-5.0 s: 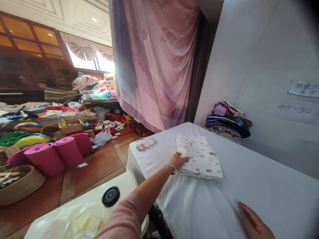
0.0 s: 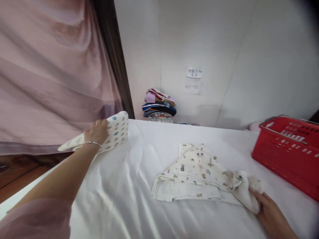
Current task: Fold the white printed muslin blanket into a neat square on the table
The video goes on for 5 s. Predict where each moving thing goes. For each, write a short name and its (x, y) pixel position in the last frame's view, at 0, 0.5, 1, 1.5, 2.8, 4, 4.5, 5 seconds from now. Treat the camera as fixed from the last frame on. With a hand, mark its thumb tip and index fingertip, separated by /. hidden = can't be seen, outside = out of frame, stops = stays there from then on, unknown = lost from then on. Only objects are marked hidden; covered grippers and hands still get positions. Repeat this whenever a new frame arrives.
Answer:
white printed muslin blanket: (202, 178) (210, 178) (224, 188) (187, 157) (193, 176) (205, 192) (193, 195) (191, 185)
folded cream cloth with gray and colored motifs: (109, 134) (110, 151) stops
left hand: (104, 127)/(107, 126) (171, 178)/(170, 166) (130, 133)/(136, 121) (161, 111)/(157, 103) (169, 162)/(171, 154) (177, 170)/(171, 166) outside/(192, 232) (192, 200)/(190, 177)
right hand: (249, 191)/(248, 186) (269, 179)/(262, 172) unknown

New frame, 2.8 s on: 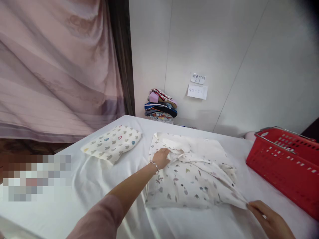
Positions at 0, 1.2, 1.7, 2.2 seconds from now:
white printed muslin blanket: (189, 175) (200, 189) (190, 189) (187, 182)
left hand: (168, 160)/(170, 153) (175, 167)/(170, 163) outside/(187, 221) (189, 193)/(187, 174)

